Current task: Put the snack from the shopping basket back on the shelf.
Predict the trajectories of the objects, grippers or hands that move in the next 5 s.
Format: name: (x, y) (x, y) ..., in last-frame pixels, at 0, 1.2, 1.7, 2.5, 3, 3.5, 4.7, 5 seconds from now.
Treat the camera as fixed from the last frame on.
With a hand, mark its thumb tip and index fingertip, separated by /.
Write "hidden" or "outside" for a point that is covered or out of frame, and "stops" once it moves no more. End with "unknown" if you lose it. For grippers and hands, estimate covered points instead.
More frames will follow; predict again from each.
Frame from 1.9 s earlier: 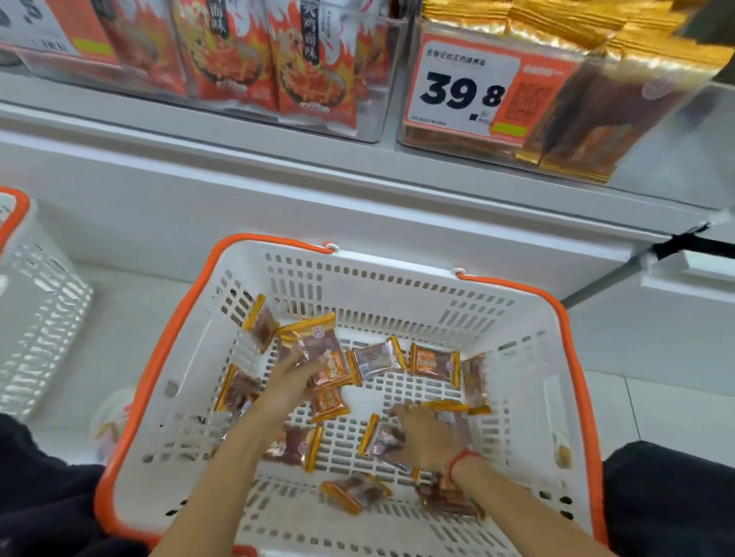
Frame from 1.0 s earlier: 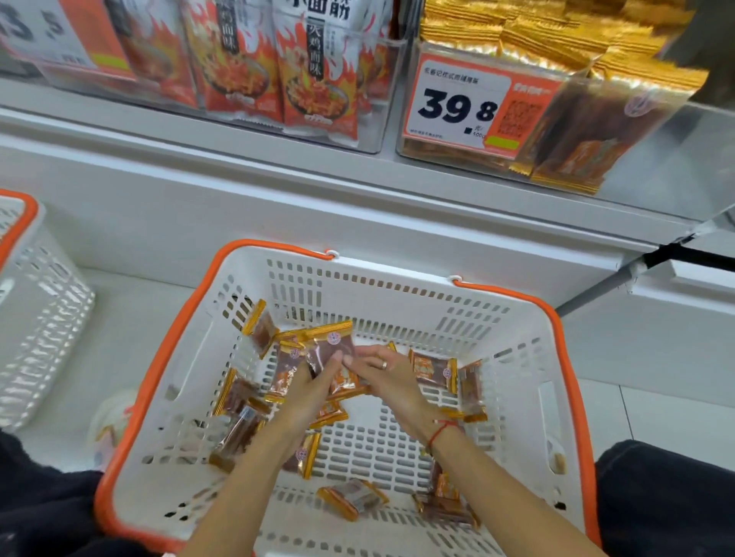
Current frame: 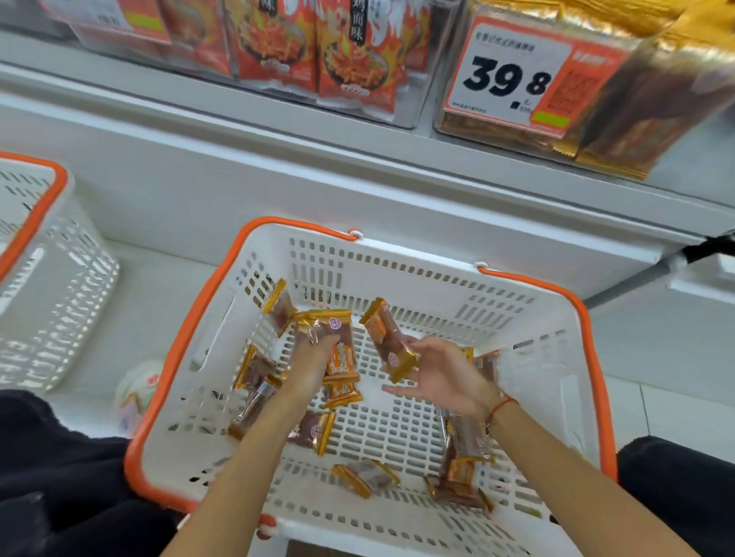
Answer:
brown snack packet with gold ends: (327, 346) (418, 308) (625, 184) outside (725, 60) (715, 66) (718, 65) (699, 73)
brown snack packet with gold ends: (388, 339) (461, 318) hidden hidden hidden hidden hidden hidden
left hand: (345, 324)/(328, 330) (429, 270)/(439, 296) (630, 230)/(640, 142) outside outside outside outside/(694, 1) outside/(696, 2)
right hand: (404, 345)/(385, 343) (439, 304)/(449, 283) (626, 218)/(652, 100) outside (702, 81)/outside (702, 76)/outside (706, 56)/outside (682, 52)/(716, 27)

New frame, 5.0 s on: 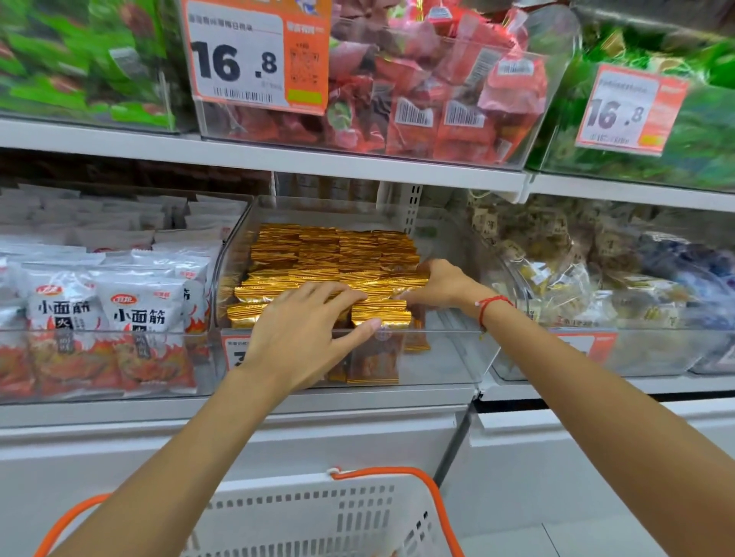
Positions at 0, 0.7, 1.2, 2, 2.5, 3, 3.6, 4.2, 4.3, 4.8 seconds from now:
brown snack packet with gold ends: outside outside outside outside outside outside (208, 515) hidden hidden hidden
brown snack packet with gold ends: outside outside outside outside outside outside (256, 507) (453, 347) (472, 317) (429, 302)
left hand: (377, 321)/(367, 289) (378, 321)/(366, 289) (44, 519)/(28, 481) outside outside outside (217, 519)/(227, 524) (452, 376)/(434, 334) (472, 347)/(451, 298) (414, 336)/(387, 288)
right hand: (390, 298)/(408, 277) (405, 293)/(414, 261) (271, 489)/(258, 480) outside outside outside (252, 500)/(255, 480) (452, 361)/(431, 295) (468, 330)/(460, 275) (426, 310)/(418, 268)

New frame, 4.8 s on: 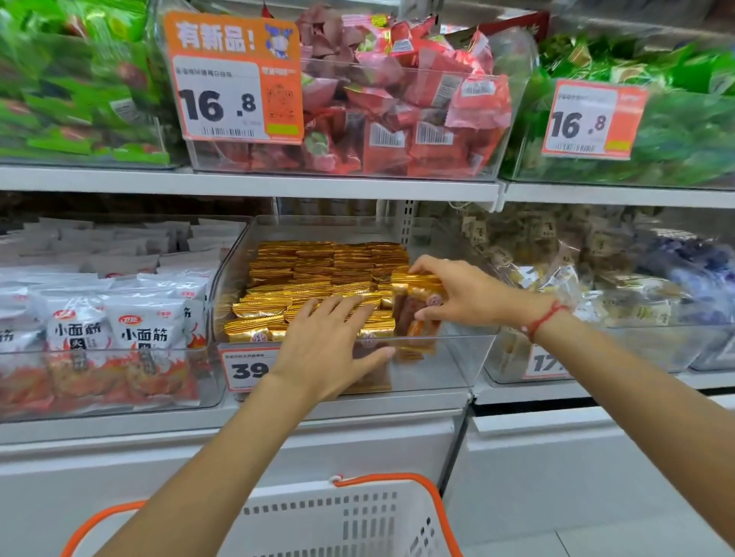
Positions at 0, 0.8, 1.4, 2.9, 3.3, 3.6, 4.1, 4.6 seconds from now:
brown snack packet with gold ends: (417, 310) (412, 348) stops
brown snack packet with gold ends: outside outside outside (339, 462) (343, 424) (313, 481) (358, 495) (429, 287)
brown snack packet with gold ends: outside outside outside (278, 476) (336, 451) (305, 447) hidden hidden
left hand: (398, 343)/(377, 298) (262, 377)/(258, 345) outside (257, 481)/(271, 474) (305, 468)/(329, 456) (289, 464)/(314, 461) (363, 504)/(374, 462) (437, 282)/(433, 261)
right hand: (414, 318)/(405, 277) (389, 347)/(382, 323) outside (345, 465)/(345, 457) (353, 434)/(347, 411) (361, 499)/(322, 490) (356, 518)/(337, 426) (455, 319)/(476, 282)

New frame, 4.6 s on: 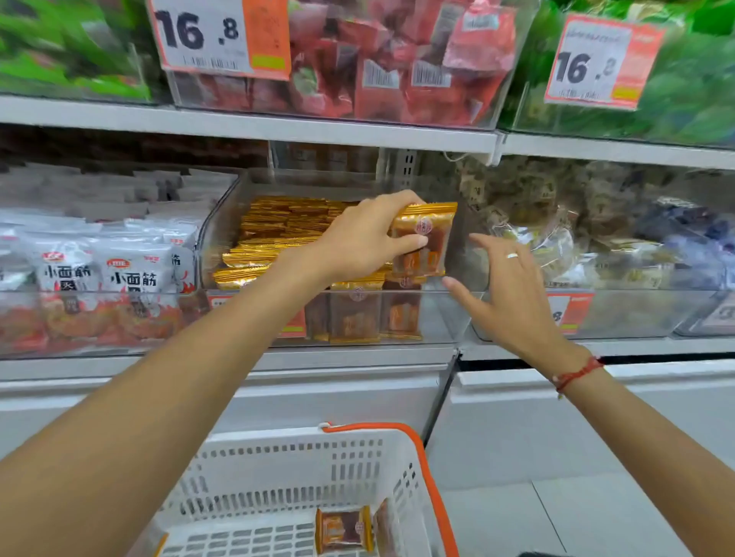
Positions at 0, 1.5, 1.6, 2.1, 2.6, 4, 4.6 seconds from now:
brown snack packet with gold ends: hidden outside outside outside (224, 540) hidden hidden
brown snack packet with gold ends: hidden outside outside (295, 524) (249, 531) (272, 427) (355, 340)
left hand: (428, 235)/(426, 214) outside outside (241, 537)/(239, 551) (229, 488)/(263, 502) (238, 428)/(269, 419) (367, 357)/(371, 332)
right hand: (445, 275)/(469, 239) outside outside (292, 524)/(289, 528) (260, 531)/(259, 507) (280, 413)/(289, 407) (360, 315)/(375, 279)

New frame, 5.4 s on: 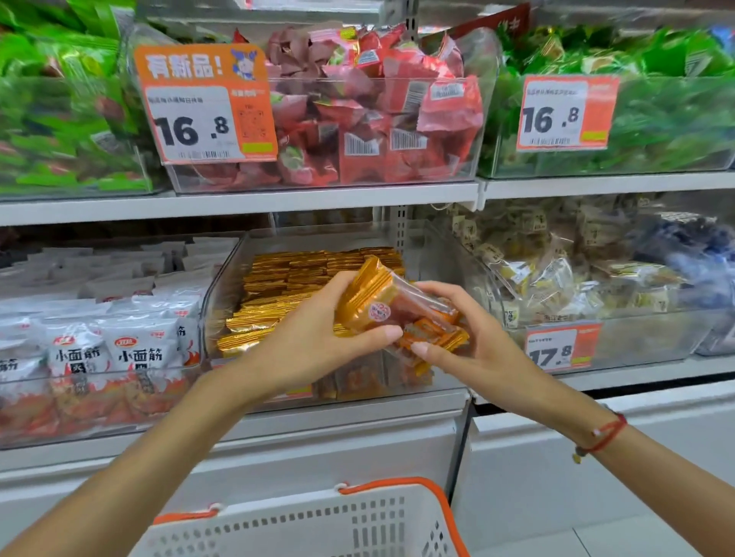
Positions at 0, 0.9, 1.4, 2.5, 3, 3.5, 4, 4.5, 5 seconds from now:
brown snack packet with gold ends: (402, 316) (408, 251) (411, 255) (412, 264) hidden hidden hidden hidden hidden
left hand: (404, 335)/(392, 282) (405, 255)/(393, 235) (408, 259)/(402, 240) (403, 247)/(405, 238) (309, 457)/(307, 464) outside outside outside/(263, 556) outside
right hand: (414, 345)/(411, 289) (452, 297)/(456, 268) (454, 294)/(454, 270) (456, 295)/(456, 270) (373, 504)/(364, 494) outside outside outside outside

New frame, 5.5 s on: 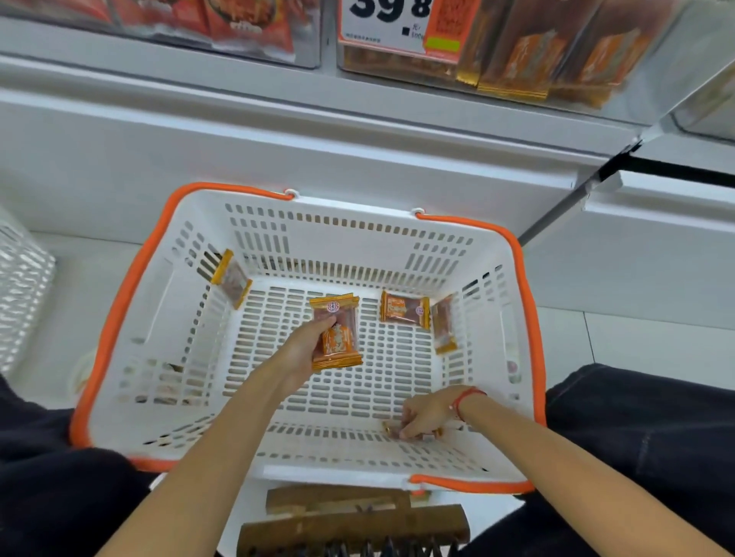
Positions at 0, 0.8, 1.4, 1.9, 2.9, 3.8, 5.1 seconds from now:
brown snack packet with gold ends: (335, 332) (353, 253) outside outside outside hidden hidden
brown snack packet with gold ends: (411, 431) (358, 243) hidden hidden hidden hidden hidden
brown snack packet with gold ends: (232, 279) (232, 279) (232, 279) hidden hidden hidden (312, 272)
brown snack packet with gold ends: (404, 309) (404, 309) (404, 309) (404, 309) (404, 309) (404, 309) (370, 291)
left hand: (335, 319)/(345, 323) (356, 236)/(372, 236) outside outside outside (513, 15)/(515, 22) (298, 259)/(307, 273)
right hand: (396, 435)/(418, 434) (359, 242)/(368, 217) outside outside outside (562, 165)/(539, 154) (366, 286)/(363, 296)

